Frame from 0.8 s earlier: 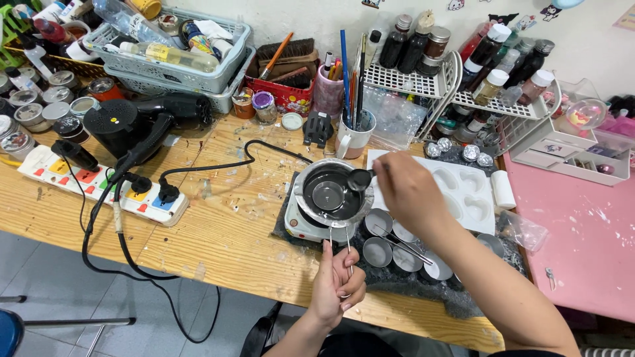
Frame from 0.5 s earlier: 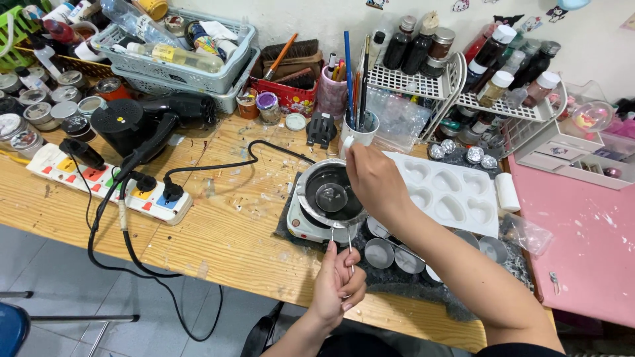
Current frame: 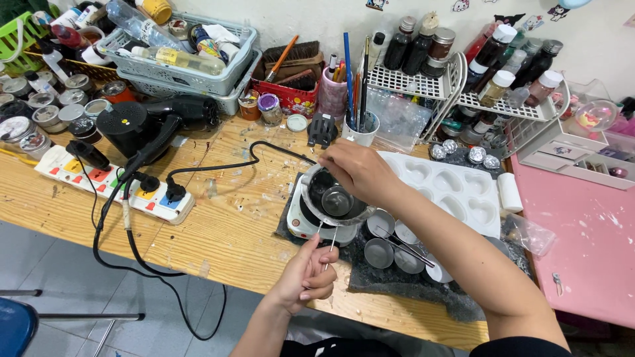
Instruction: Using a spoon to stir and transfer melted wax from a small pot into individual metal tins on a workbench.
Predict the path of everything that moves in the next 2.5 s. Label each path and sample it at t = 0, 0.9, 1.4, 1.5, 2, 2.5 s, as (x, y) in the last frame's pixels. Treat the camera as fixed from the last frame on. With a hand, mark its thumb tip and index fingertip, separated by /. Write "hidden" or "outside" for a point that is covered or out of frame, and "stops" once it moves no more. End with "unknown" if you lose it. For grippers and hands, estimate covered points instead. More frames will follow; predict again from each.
metal spoon: (322, 178) (352, 185) (349, 209) (342, 211) (345, 180) (340, 197)
left hand: (314, 234)/(322, 263) (302, 230)/(307, 254) (318, 236)/(334, 262) (321, 239)/(340, 265) (294, 236)/(314, 242) (266, 208)/(276, 205)
right hand: (324, 162)/(329, 159) (368, 194)/(368, 187) (357, 204)/(363, 200) (352, 203)/(360, 202) (378, 159)/(380, 160) (339, 172)/(346, 172)

